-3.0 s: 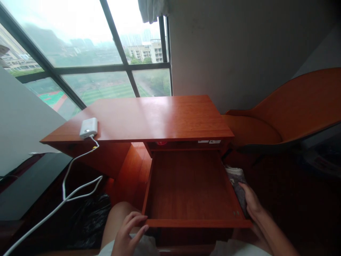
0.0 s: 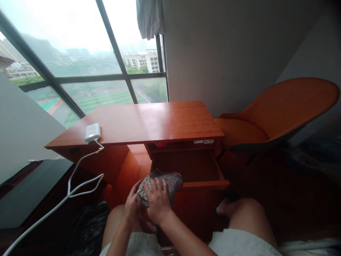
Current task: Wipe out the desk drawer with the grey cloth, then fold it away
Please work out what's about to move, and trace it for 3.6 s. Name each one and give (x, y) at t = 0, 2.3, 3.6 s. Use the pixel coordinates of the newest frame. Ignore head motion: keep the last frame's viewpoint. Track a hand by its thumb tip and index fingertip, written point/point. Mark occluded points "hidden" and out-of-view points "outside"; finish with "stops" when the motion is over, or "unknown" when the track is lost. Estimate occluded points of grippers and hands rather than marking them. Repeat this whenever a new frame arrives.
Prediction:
grey patterned cloth: (163, 186) (207, 188) (160, 181)
left hand: (141, 191)/(142, 181) (147, 183)/(150, 179) (136, 187)/(142, 183)
right hand: (145, 203)/(147, 184) (200, 177)/(200, 176) (142, 199)/(137, 187)

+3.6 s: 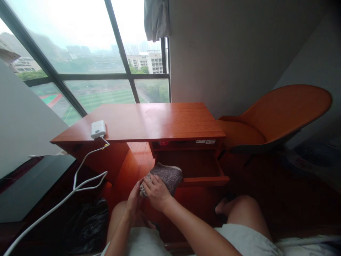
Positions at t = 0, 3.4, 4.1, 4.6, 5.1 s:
grey patterned cloth: (164, 178) (217, 193) (204, 182) (170, 183) (174, 182)
left hand: (140, 183)/(145, 179) (150, 181)/(146, 177) (150, 182)/(151, 181) (148, 184)/(151, 183) (149, 185)/(151, 185)
right hand: (147, 194)/(142, 182) (223, 188)/(219, 186) (189, 188)/(186, 176) (158, 199)/(156, 179) (167, 180)/(169, 179)

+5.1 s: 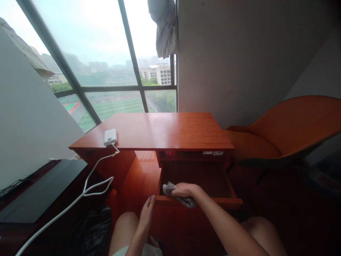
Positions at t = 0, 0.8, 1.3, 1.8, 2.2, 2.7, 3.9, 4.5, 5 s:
grey patterned cloth: (180, 195) (236, 195) (200, 197) (177, 199) (203, 220) (203, 224) (204, 214) (194, 207) (196, 224)
wooden desk drawer: (198, 182) (192, 182) (195, 179) (194, 173) (193, 169) (192, 166) (191, 162) stops
left hand: (155, 196)/(157, 196) (155, 193)/(157, 193) (158, 185)/(161, 186) unknown
right hand: (173, 192)/(176, 191) (224, 199)/(237, 193) (197, 185)/(190, 184) (183, 200)/(179, 199) (207, 222)/(206, 221) (207, 226)/(207, 225) (203, 220)/(202, 219) (199, 218)/(200, 208) (214, 214)/(213, 214)

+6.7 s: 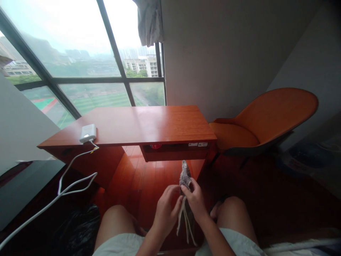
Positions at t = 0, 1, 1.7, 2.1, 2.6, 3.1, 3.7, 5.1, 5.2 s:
grey patterned cloth: (185, 193) (181, 181) (184, 170) (185, 170) (188, 171) stops
left hand: (181, 196)/(182, 189) (150, 168)/(152, 168) (153, 160)/(153, 156) (155, 163)/(153, 157) (155, 166)/(158, 160) (157, 168)/(158, 167) (154, 167)/(156, 166) (153, 164)/(152, 159) (153, 163)/(152, 158)
right hand: (184, 185)/(184, 182) (220, 164)/(215, 162) (224, 151)/(220, 149) (227, 151)/(224, 147) (228, 151)/(225, 148) (230, 153)/(226, 151) (227, 154)/(224, 152) stops

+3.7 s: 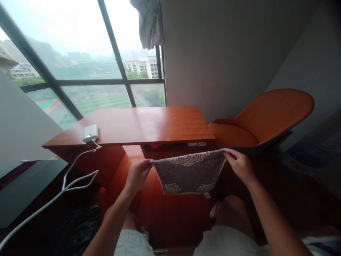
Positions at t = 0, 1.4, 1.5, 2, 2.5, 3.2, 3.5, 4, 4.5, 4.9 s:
grey patterned cloth: (188, 173) (186, 171) (186, 171) (185, 166) (182, 167) (181, 173) (181, 182) (184, 179) (180, 179) (177, 178)
left hand: (154, 165)/(155, 164) (152, 162)/(152, 158) (152, 161)/(152, 157) (152, 157)/(151, 153) (146, 156)/(147, 153) (160, 156)/(160, 157) (181, 161)/(182, 160) (185, 165)/(185, 161) (179, 164)/(178, 160) (168, 163)/(169, 158)
right hand: (224, 153)/(221, 150) (223, 153)/(220, 150) (223, 153)/(220, 150) (223, 154)/(220, 151) (220, 153)/(219, 151) (204, 156)/(205, 157) (186, 161)/(186, 161) (186, 166)/(183, 163) (195, 171)/(196, 152) (194, 166)/(192, 163)

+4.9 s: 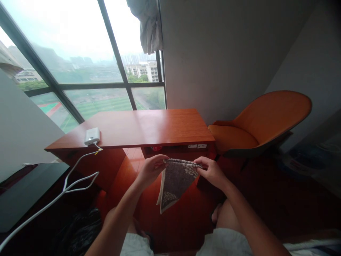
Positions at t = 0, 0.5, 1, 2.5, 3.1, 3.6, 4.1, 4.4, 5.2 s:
grey patterned cloth: (177, 180) (178, 177) (171, 181) (175, 115) (175, 128) stops
left hand: (169, 165)/(169, 160) (169, 163)/(169, 158) (166, 166)/(167, 163) (161, 93)/(162, 91) (162, 134)/(166, 133) (173, 137)/(178, 132) (172, 130)/(175, 130) (175, 130)/(177, 126) (175, 132)/(176, 131)
right hand: (195, 167)/(193, 165) (198, 170)/(193, 169) (195, 176)/(194, 178) (182, 90)/(184, 87) (188, 137)/(185, 136) (188, 135)/(180, 131) (183, 135)/(180, 130) (183, 126)/(183, 129) (183, 128)/(183, 131)

